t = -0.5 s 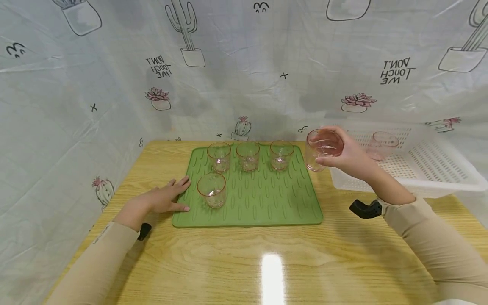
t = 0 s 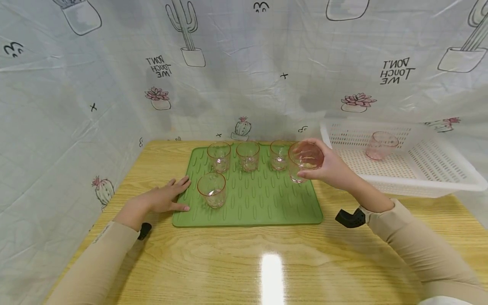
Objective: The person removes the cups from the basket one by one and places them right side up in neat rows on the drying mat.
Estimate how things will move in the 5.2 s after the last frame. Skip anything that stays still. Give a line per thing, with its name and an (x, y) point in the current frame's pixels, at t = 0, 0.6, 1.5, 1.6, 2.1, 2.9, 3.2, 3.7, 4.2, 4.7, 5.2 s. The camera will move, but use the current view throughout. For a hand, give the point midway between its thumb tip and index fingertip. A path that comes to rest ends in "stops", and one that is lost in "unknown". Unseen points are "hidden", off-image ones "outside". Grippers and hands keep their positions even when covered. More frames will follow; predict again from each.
clear pink cup: (303, 162) (280, 179) (254, 189) (253, 189) (251, 189) stops
right hand: (296, 159) (272, 178) (246, 188) (245, 187) (243, 186) (241, 184) (241, 183) (242, 184) (243, 184) (250, 183) (262, 179)

